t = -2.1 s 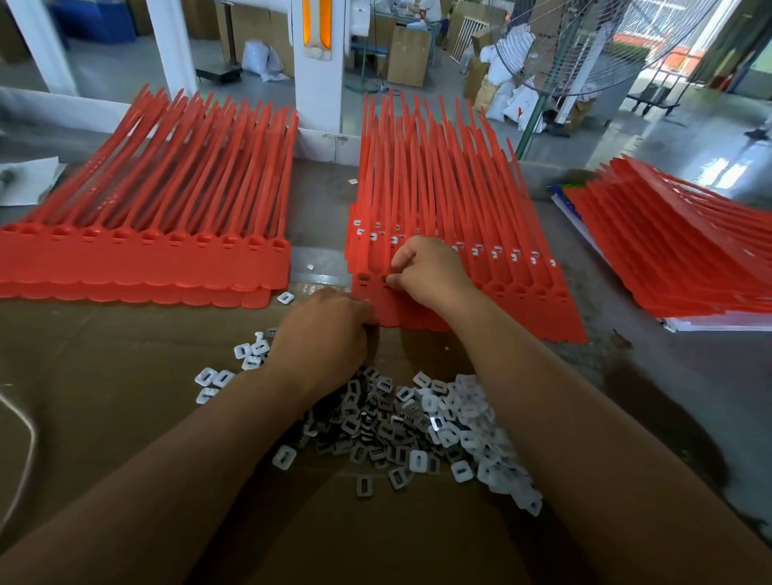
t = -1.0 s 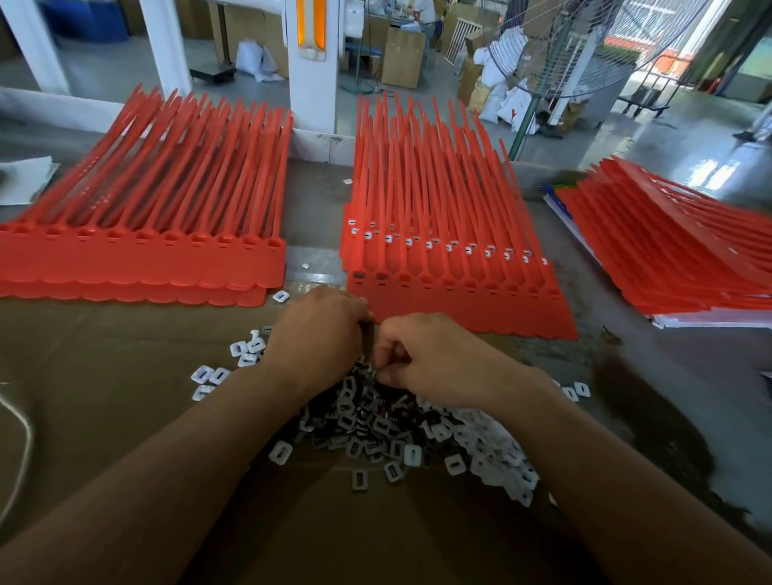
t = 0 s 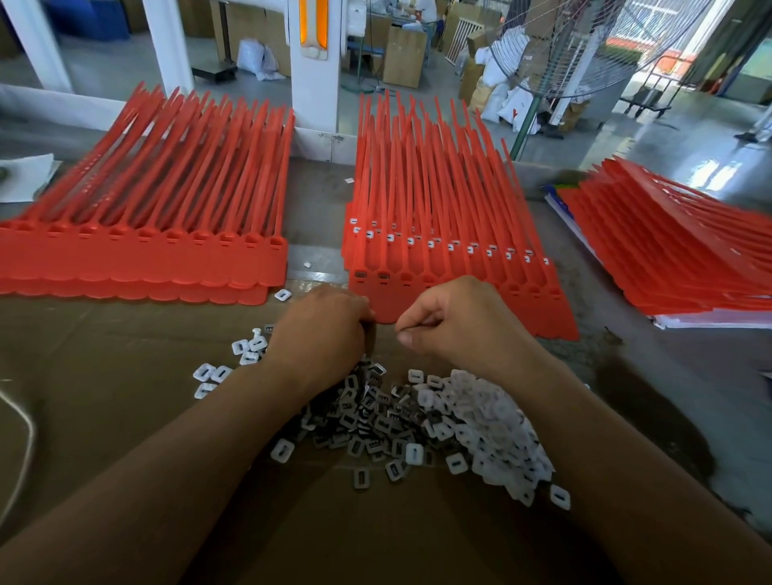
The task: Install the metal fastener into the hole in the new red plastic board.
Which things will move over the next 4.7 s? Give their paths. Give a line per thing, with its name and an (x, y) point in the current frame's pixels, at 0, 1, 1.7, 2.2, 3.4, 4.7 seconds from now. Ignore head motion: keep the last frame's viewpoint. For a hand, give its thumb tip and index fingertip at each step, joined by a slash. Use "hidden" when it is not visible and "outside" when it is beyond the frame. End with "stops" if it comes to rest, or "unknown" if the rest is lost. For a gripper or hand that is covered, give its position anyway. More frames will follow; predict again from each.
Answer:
small metal fastener: (397, 333) (414, 267) (398, 275) (404, 275) stops
small metal fastener: hidden hidden hidden hidden (378, 370) (419, 316)
right hand: (390, 336)/(390, 332) (422, 267)/(409, 271) (395, 276)/(389, 270) (409, 267)/(400, 274) (383, 368)/(367, 361) (413, 309)/(403, 308)

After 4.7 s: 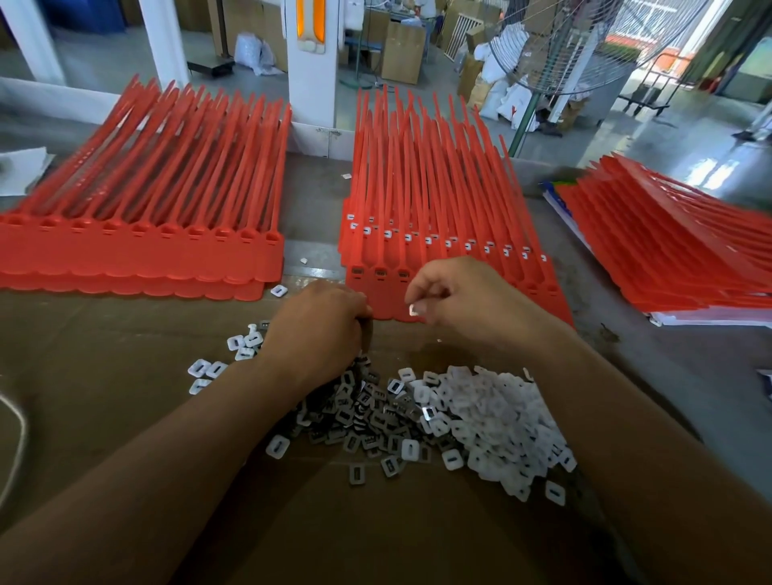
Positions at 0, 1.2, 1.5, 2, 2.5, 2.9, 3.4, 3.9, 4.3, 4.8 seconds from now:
small metal fastener: (414, 310) (423, 272) stops
small metal fastener: hidden hidden hidden hidden hidden (365, 375) (372, 366) (377, 365) (377, 361) (447, 277)
right hand: (408, 304)/(398, 303) (430, 266)/(417, 271) (424, 268)/(413, 274) (419, 272)/(418, 269) (382, 338)/(377, 333) (358, 375)/(353, 367) (369, 355)/(352, 355) (374, 349)/(359, 354) (374, 349)/(373, 353) (445, 267)/(436, 263)

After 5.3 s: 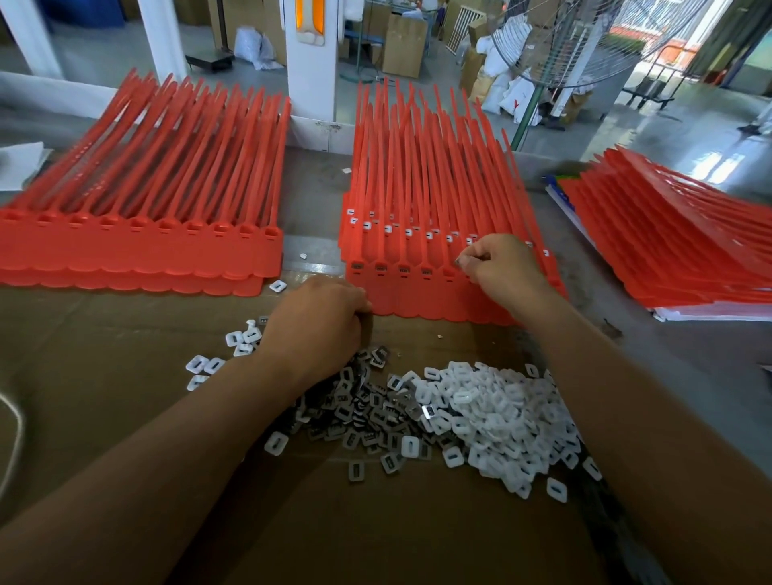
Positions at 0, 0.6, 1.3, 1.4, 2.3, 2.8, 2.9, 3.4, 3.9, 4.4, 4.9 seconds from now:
small metal fastener: hidden hidden hidden hidden (387, 350) (406, 319) (419, 313) (477, 267) (470, 273) stops
right hand: (460, 254)/(452, 263) (459, 268)/(451, 277) (452, 261)/(445, 258) (446, 256)/(441, 255) (391, 345)/(376, 344) (409, 315)/(397, 317) (418, 310)/(408, 309) (475, 263)/(475, 267) (485, 272)/(472, 279) (474, 268)/(468, 279) (488, 281)/(463, 268)

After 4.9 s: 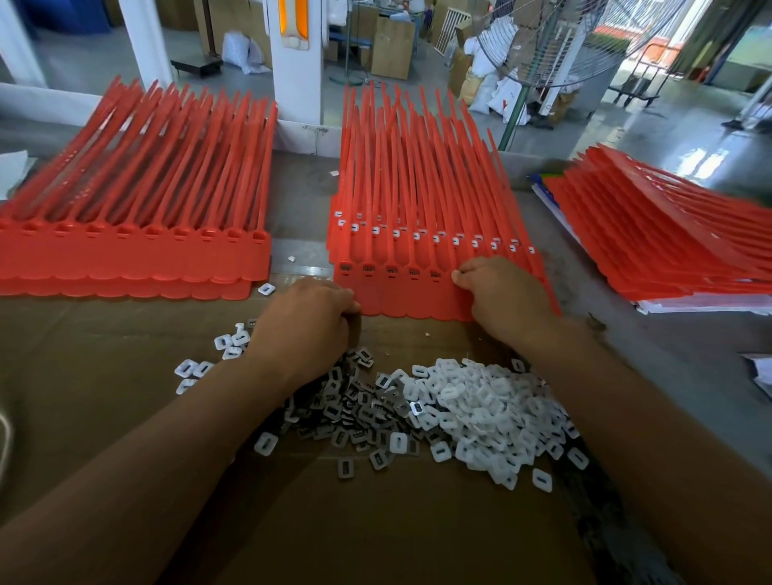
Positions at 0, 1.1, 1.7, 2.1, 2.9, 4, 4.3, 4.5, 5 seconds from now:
small metal fastener: hidden (362, 355) (428, 296) (482, 271) (477, 277) stops
small metal fastener: hidden hidden hidden hidden hidden hidden (362, 360) (358, 359) (419, 297)
right hand: (475, 281)/(451, 269) (357, 353)/(357, 346) (427, 293)/(423, 294) (487, 267)/(474, 269) (479, 273)/(472, 269) (391, 340)/(383, 339) (354, 360)/(341, 344) (353, 351)/(342, 346) (418, 298)/(407, 295)

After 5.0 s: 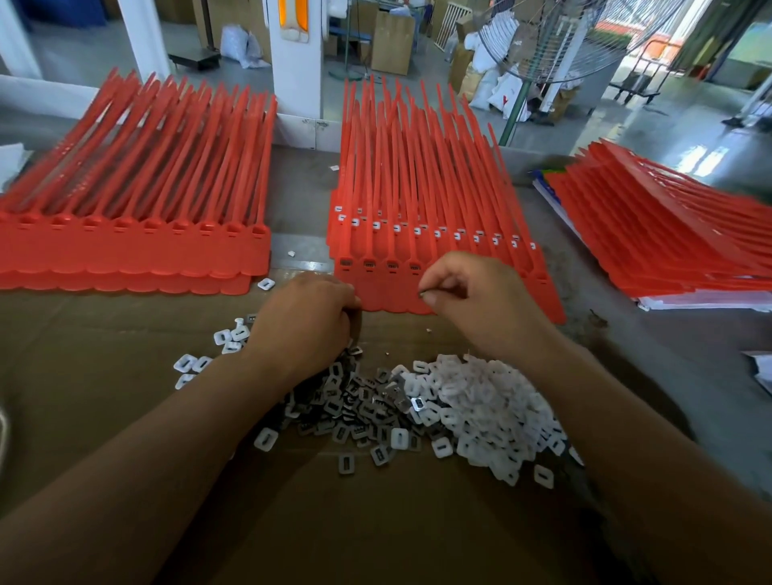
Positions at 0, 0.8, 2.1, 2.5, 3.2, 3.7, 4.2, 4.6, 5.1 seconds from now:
small metal fastener: (422, 292) (498, 273) stops
small metal fastener: hidden hidden hidden hidden (395, 339) (498, 278) (522, 271) stops
right hand: (420, 293)/(410, 290) (500, 272)/(490, 270) (501, 268)/(495, 259) (397, 335)/(388, 331) (392, 338)/(391, 342) (492, 279)/(489, 276) (523, 267)/(511, 264) (521, 269)/(511, 269) (517, 275)/(515, 259)

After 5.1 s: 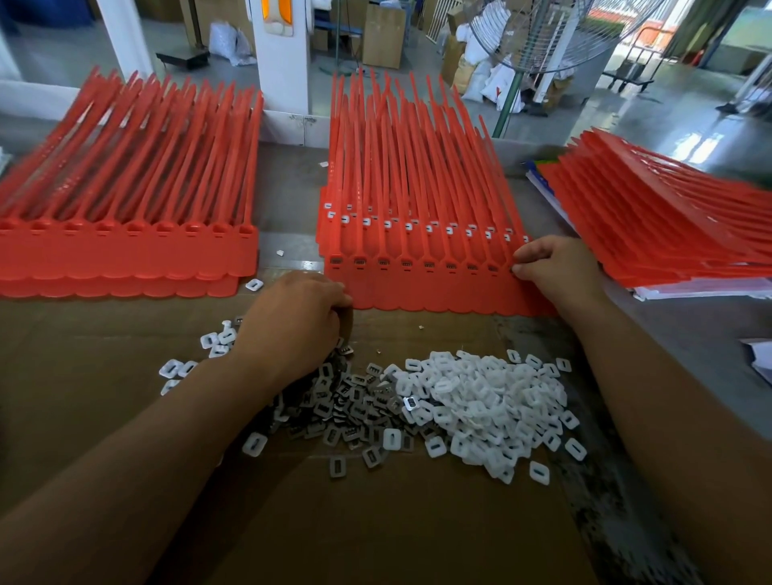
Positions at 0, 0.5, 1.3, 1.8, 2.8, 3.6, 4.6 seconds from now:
small metal fastener: hidden hidden hidden (364, 371) (378, 350) (549, 261) (534, 269)
right hand: (511, 268)/(509, 252) (509, 262)/(510, 251) (364, 354)/(365, 356) (364, 361)/(362, 353) (375, 349)/(362, 339) (549, 262)/(539, 260) (534, 264)/(527, 272)

